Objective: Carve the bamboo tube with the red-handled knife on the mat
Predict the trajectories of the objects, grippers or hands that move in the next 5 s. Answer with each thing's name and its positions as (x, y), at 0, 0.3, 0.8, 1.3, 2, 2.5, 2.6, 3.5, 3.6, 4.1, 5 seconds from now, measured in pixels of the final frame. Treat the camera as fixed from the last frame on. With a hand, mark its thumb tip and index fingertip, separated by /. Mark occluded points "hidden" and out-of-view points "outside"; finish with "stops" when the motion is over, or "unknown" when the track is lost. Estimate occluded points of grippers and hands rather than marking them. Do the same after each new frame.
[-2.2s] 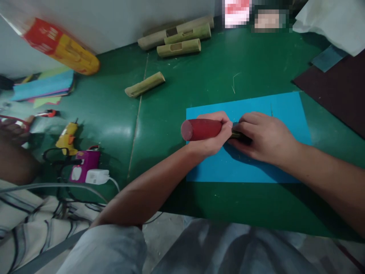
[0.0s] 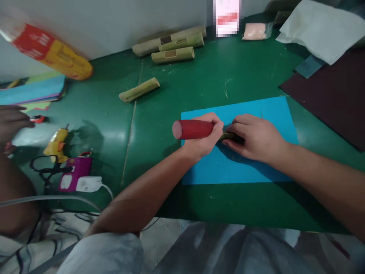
red-handled carving knife: (200, 129) (198, 125) (199, 126) (192, 124) (198, 123) (197, 123) (199, 123) (200, 124) (201, 124) (195, 125) (194, 125)

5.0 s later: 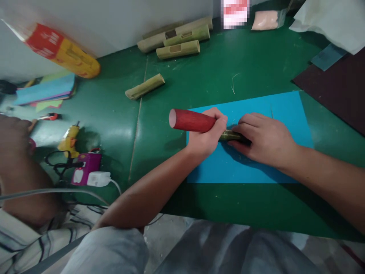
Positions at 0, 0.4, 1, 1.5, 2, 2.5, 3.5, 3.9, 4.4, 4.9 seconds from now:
red-handled carving knife: (200, 123) (199, 124) (200, 123) (204, 127) (208, 133) (208, 131) (202, 123) (206, 126) (201, 123) (178, 121)
left hand: (228, 115)/(219, 131) (228, 114)/(220, 130) (229, 117)/(221, 132) (230, 120)/(223, 133) (234, 122)/(227, 135) (236, 123)/(226, 134) (231, 119)/(220, 131) (233, 120)/(222, 133) (230, 117)/(220, 131) (213, 109)/(212, 129)
right hand: (230, 138)/(234, 139) (230, 139)/(234, 137) (232, 139)/(233, 137) (231, 139)/(234, 137) (230, 139)/(234, 139) (231, 139)/(236, 139) (229, 137)/(234, 138) (229, 137)/(234, 136) (230, 137)/(233, 135) (233, 138)/(232, 132)

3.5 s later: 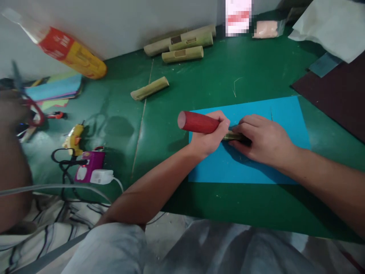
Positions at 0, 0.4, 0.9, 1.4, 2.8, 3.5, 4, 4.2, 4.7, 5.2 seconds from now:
red-handled carving knife: (205, 124) (209, 127) (204, 124) (183, 121) (197, 132) (218, 159) (292, 134) (321, 119) (290, 110) (287, 120)
thin bamboo tube: (237, 136) (238, 137) (238, 135) (235, 137) (237, 136) (239, 139) (239, 139) (242, 136) (244, 139) (242, 142)
left hand: (232, 120)/(222, 132) (235, 122)/(224, 134) (232, 119)/(222, 132) (216, 111)/(215, 130) (229, 121)/(216, 95) (240, 146)/(241, 112) (248, 177)/(245, 115) (240, 136)/(235, 125) (239, 142)/(234, 136) (238, 143)/(237, 140)
right hand: (231, 138)/(235, 139) (230, 138)/(235, 138) (231, 138)/(234, 137) (234, 139)/(233, 134) (249, 123)/(242, 99) (230, 148)/(214, 136) (257, 125)/(257, 115) (257, 109)/(268, 113) (238, 118)/(250, 126) (240, 127)/(246, 129)

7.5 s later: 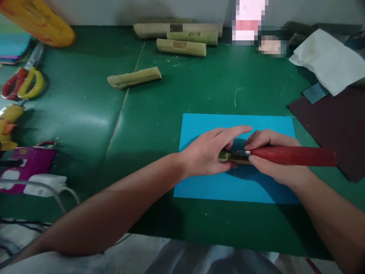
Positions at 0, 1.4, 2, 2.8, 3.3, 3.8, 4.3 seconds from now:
red-handled carving knife: (282, 156) (296, 132) (297, 136) (288, 127) (294, 132) (293, 132) (300, 134)
thin bamboo tube: (234, 157) (239, 150) stops
left hand: (230, 161)/(250, 130) (237, 155)/(234, 146) (237, 153)/(235, 146) (236, 152)/(234, 146) (235, 152)/(234, 147) stops
right hand: (244, 154)/(249, 153) (243, 125)/(248, 140) (244, 132)/(249, 144) (239, 128)/(247, 142) (240, 129)/(248, 142) (237, 128)/(249, 141) (244, 129)/(252, 145)

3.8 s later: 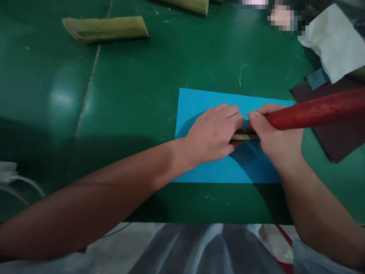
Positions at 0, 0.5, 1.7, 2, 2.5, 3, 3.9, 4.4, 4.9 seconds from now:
red-handled carving knife: (306, 114) (313, 116) (309, 114) (303, 113) (302, 112) (304, 114) (303, 113) (304, 111) (304, 115)
right hand: (243, 109)/(254, 124) (251, 110)/(258, 128) (247, 109)/(256, 127) (244, 106)/(254, 122) (244, 107)/(254, 122) (248, 111)/(255, 124) stops

